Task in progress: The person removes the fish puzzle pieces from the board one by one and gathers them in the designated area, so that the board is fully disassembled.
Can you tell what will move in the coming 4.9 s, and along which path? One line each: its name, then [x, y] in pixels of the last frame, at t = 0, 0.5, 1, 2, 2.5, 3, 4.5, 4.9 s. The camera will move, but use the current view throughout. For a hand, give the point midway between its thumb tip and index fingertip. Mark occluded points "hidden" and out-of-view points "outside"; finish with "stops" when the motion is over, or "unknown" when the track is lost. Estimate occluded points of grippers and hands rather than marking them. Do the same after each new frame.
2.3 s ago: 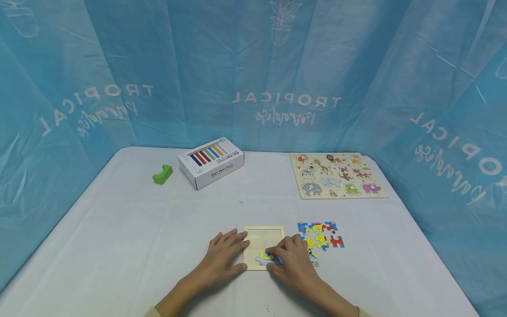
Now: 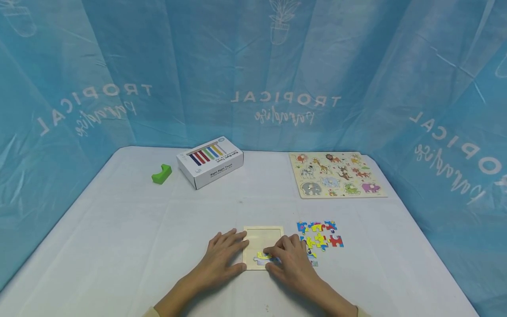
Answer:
yellow and light blue puzzle piece: [263, 258] [263, 258] [265, 257] [316, 250] [323, 255] [326, 257] [329, 259] [329, 259]
right hand: [259, 257] [260, 256] [261, 255] [313, 251] [321, 256] [323, 257] [280, 257] [273, 255]

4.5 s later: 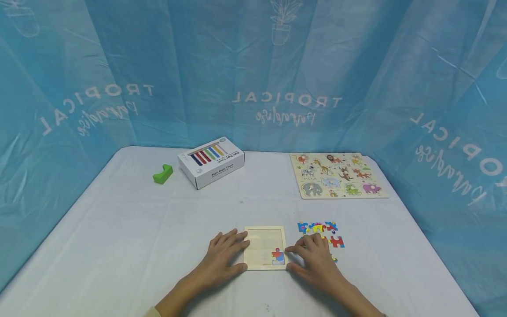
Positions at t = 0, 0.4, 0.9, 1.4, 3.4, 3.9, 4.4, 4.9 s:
red and blue corner puzzle piece: [278, 257] [278, 257] [276, 255] [274, 253] [301, 250] [322, 251] [341, 256] [344, 258]
right hand: [281, 257] [274, 255] [272, 253] [270, 251] [298, 250] [320, 252] [339, 256] [340, 258]

